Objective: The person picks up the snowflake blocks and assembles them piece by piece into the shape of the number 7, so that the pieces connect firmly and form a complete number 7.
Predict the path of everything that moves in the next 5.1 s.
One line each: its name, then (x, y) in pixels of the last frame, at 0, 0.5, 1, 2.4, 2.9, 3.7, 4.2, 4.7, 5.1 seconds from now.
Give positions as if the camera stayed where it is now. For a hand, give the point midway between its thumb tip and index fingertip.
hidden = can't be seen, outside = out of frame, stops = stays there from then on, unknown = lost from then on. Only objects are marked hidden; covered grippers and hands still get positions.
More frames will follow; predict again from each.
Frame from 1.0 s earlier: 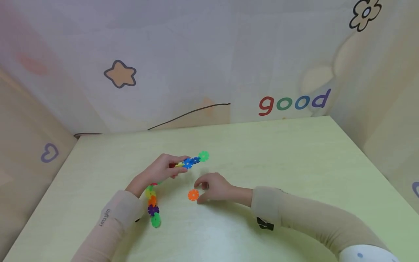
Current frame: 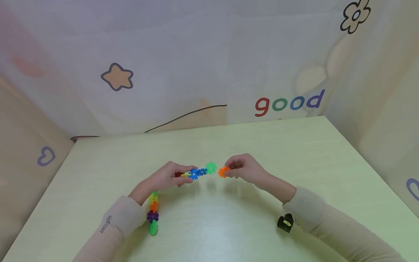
orange snowflake block: (224, 172) (224, 167) (223, 169) (221, 172) (227, 170) (234, 173) (240, 178) (246, 183) (247, 187)
multicolored snowflake block chain: (186, 175) (187, 178) (188, 178) (197, 177) (188, 180) (194, 181) (200, 180) (206, 177) (208, 175)
left hand: (199, 172) (200, 175) (202, 175) (215, 173) (197, 165) (173, 185) (178, 180) (182, 170) (184, 164)
right hand: (225, 170) (225, 165) (225, 167) (223, 171) (229, 168) (235, 172) (241, 177) (246, 182) (246, 187)

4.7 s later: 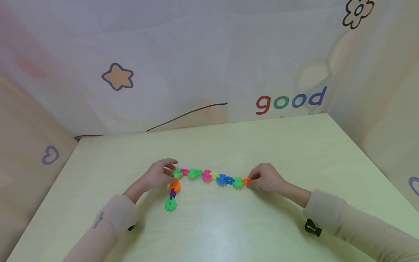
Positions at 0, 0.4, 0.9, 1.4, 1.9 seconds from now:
orange snowflake block: (246, 181) (247, 186) (249, 196) (249, 199) (249, 199)
left hand: (183, 168) (185, 163) (190, 159) (175, 162) (172, 175)
right hand: (247, 181) (247, 185) (248, 195) (246, 186) (241, 187)

